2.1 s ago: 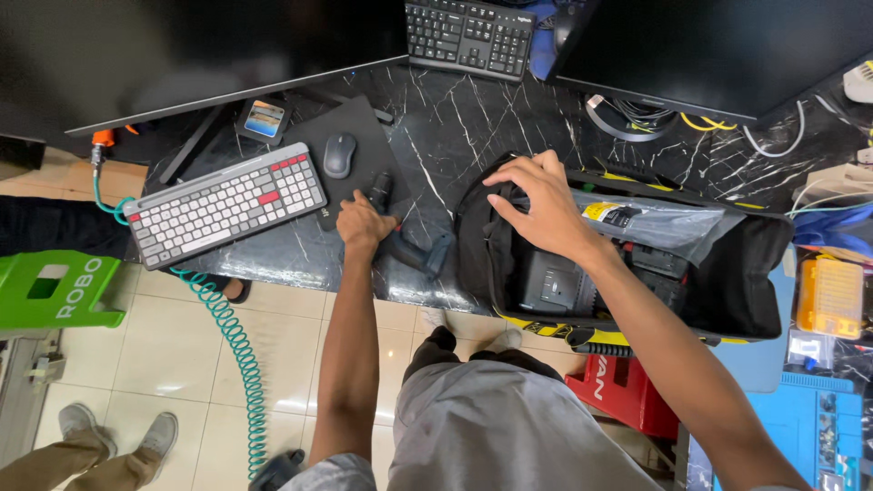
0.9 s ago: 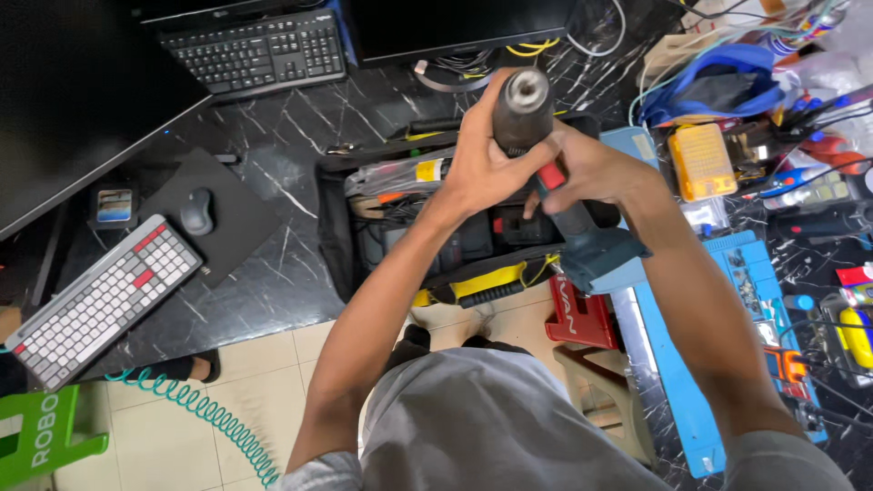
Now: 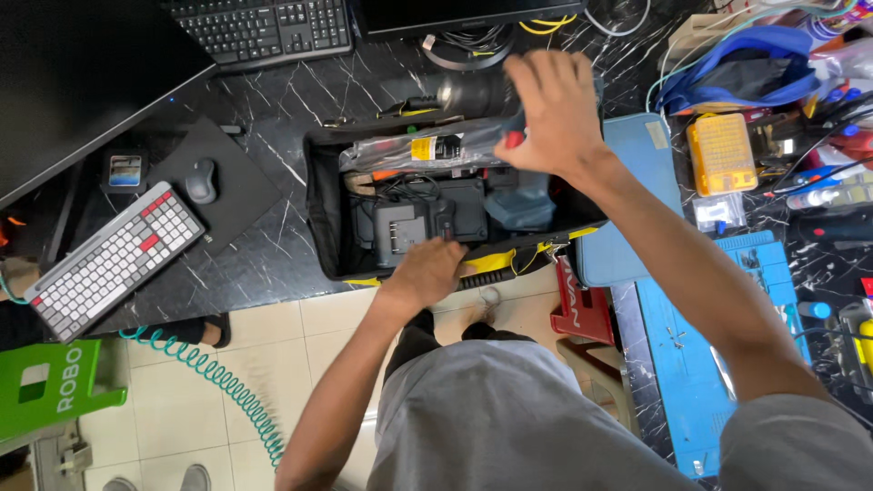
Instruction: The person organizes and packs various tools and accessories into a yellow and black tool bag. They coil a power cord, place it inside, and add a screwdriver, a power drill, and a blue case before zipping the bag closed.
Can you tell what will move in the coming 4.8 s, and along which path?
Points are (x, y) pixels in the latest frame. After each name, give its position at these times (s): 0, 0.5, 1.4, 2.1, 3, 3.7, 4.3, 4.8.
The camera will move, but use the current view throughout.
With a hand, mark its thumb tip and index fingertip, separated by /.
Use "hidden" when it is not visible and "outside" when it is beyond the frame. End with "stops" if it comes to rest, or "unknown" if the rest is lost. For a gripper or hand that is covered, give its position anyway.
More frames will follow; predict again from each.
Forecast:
blue and black cordless drill: (518, 140) (523, 181) (498, 184) (493, 185) (498, 177) (486, 164) (497, 156) (497, 152)
left hand: (487, 288)/(461, 272) (472, 270)/(468, 280) (467, 276)/(469, 288) (464, 280)/(457, 285) (466, 260)/(444, 245) (453, 254)/(443, 268) (479, 228)/(470, 227) (520, 236)/(524, 198)
right hand: (512, 149)/(511, 76) (499, 183)/(469, 123) (480, 209)/(459, 153) (465, 223)/(442, 162) (482, 220)/(461, 151) (457, 166)/(426, 154) (490, 179)/(491, 148) (500, 190)/(516, 171)

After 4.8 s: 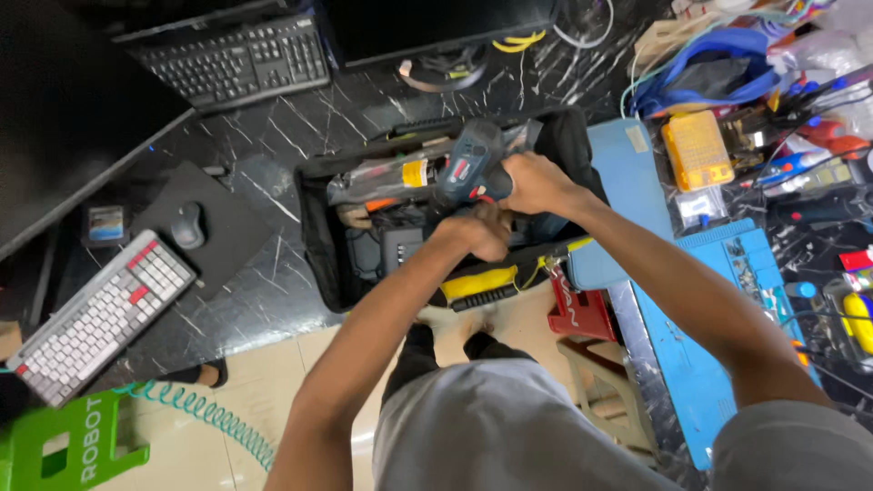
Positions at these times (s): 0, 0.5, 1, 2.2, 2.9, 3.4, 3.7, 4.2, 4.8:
blue and black cordless drill: (486, 175) (481, 185) (489, 191) (492, 182) (507, 189) (489, 167) (498, 173) (518, 149) (535, 159)
left hand: (517, 254)/(516, 216) (507, 239)/(498, 229) (519, 248)/(499, 235) (541, 253)/(567, 207) (494, 253)/(503, 255) (446, 239)/(425, 209) (450, 256)/(425, 229) (533, 230)/(527, 200) (504, 243)/(515, 180)
right hand: (492, 211)/(505, 191) (492, 222)/(504, 205) (488, 233)/(490, 216) (490, 214)/(522, 184) (505, 218)/(534, 202) (491, 202)/(514, 190) (506, 193)/(532, 188) (507, 172)/(529, 167) (524, 180)/(544, 167)

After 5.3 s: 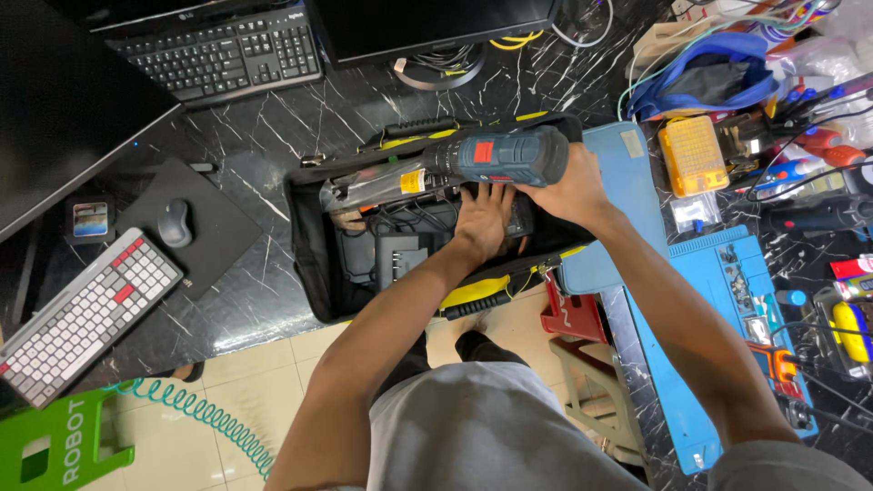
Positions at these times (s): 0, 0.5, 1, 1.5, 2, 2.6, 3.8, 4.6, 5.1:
blue and black cordless drill: (521, 161) (503, 178) (502, 166) (493, 202) (551, 211) (600, 154) (498, 178) (478, 224) (469, 217)
left hand: (510, 219)/(522, 181) (448, 302)/(420, 247) (443, 257)/(405, 172) (441, 247)/(410, 201) (438, 238)/(414, 207) (441, 234)/(415, 214) (457, 255)/(435, 199) (424, 247)/(377, 213) (442, 258)/(413, 234)
right hand: (516, 180)/(538, 176) (506, 199)/(528, 194) (504, 191)/(521, 172) (513, 210)/(503, 192) (559, 213)/(554, 200) (584, 184)/(610, 172) (501, 206)/(511, 182) (495, 227)/(464, 206) (491, 211)/(465, 205)

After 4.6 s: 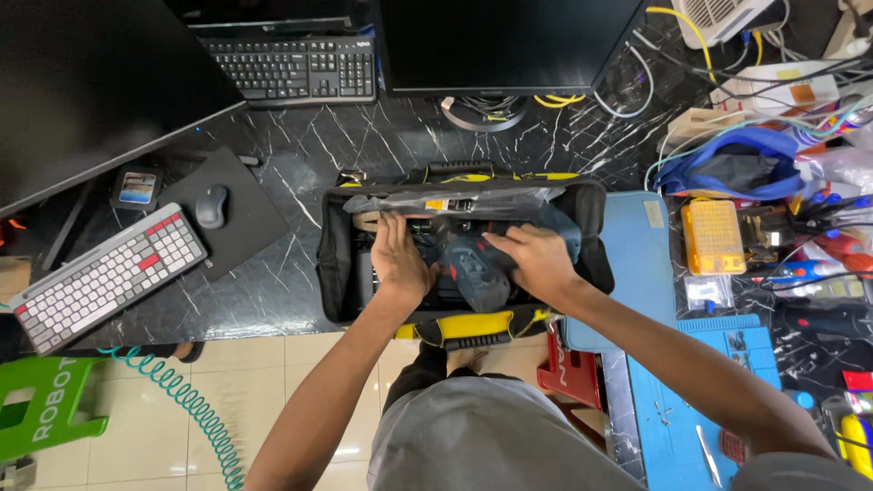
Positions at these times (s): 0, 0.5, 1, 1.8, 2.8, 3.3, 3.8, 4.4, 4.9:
blue and black cordless drill: (496, 259) (489, 252) (507, 242) stops
yellow and black tool bag: (464, 256) (464, 256) (465, 250) (463, 244) (456, 242) (453, 244) (453, 244) (452, 233) (453, 235)
left hand: (441, 272)/(403, 231) (457, 285)/(433, 257) (483, 327)/(452, 322) (494, 265)/(464, 225) (486, 270)/(458, 237) (489, 268)/(458, 238) (497, 267)/(459, 232) (513, 277)/(475, 216) (554, 371)/(574, 331)
right hand: (512, 266)/(487, 240) (511, 250)/(487, 239) (513, 247)/(494, 225) (553, 223)/(548, 206) (529, 231)/(552, 212) (543, 222)/(554, 217) (552, 205)/(565, 222) (564, 224)/(568, 197) (560, 363)/(586, 343)

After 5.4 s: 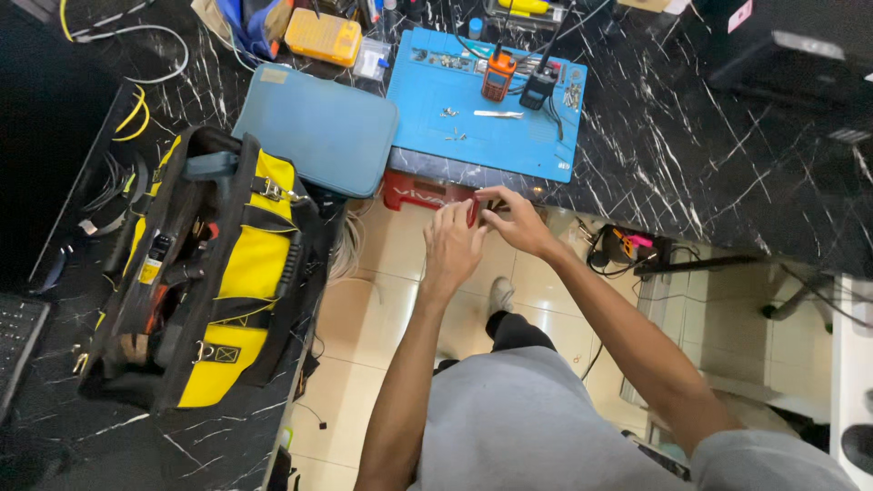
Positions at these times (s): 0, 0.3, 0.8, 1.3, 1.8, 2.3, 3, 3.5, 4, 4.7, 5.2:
yellow and black tool bag: (198, 273) (198, 273) (198, 273) (198, 273) (225, 269) (209, 261) (217, 264) (220, 268) (221, 264) (226, 268) (211, 272)
left hand: (489, 233)/(475, 201) (525, 211)/(509, 190) (528, 152)/(508, 139) (284, 321)/(265, 330) (154, 425)/(148, 408) (195, 399)/(199, 386) (174, 430)/(165, 425) (172, 433)/(160, 430) (172, 410)/(165, 401) (158, 413)/(157, 408) (171, 417)/(123, 431)
right hand: (481, 217)/(471, 196) (519, 167)/(517, 138) (515, 141)/(505, 122) (417, 190)/(398, 184) (150, 292)/(138, 295) (121, 403)/(117, 409) (195, 426)/(177, 410) (166, 446)/(169, 423) (164, 452)/(157, 438) (162, 424)/(161, 394) (160, 410)/(160, 387)

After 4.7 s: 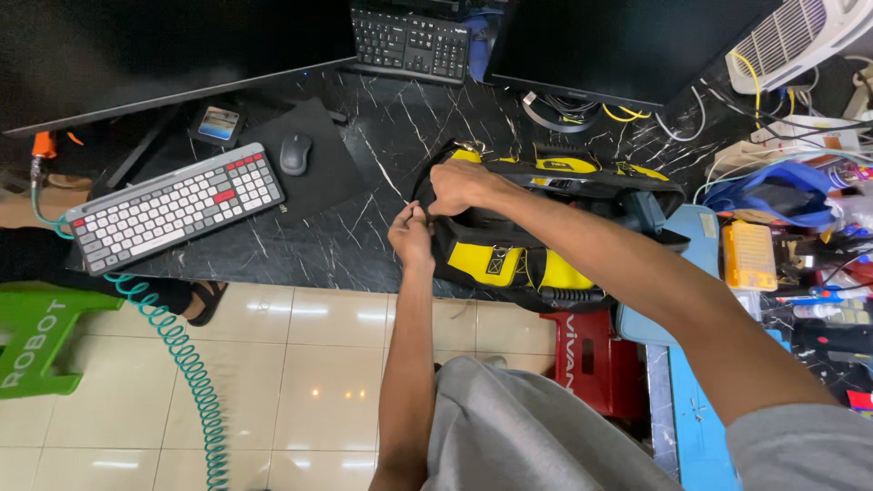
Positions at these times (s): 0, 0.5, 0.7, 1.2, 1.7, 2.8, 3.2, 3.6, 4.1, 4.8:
yellow and black tool bag: (546, 228) (546, 221) (546, 226) (549, 221) (537, 218) (545, 216) (549, 213) (545, 219) (552, 215) (529, 221)
left hand: (418, 203)/(418, 199) (443, 232)/(414, 188) (489, 263)/(434, 167) (481, 233)/(455, 174) (487, 220)/(457, 177) (481, 221)/(459, 190) (475, 213)/(467, 196) (474, 213)/(466, 193) (480, 214)/(467, 193) (581, 198)/(598, 184)
right hand: (425, 218)/(444, 208) (434, 212)/(448, 205) (431, 196)/(437, 191) (432, 205)/(438, 199) (445, 201)/(460, 205) (467, 198)/(490, 214) (479, 201)/(508, 219) (493, 211)/(514, 228) (534, 219)/(547, 236) (617, 214)/(640, 210)

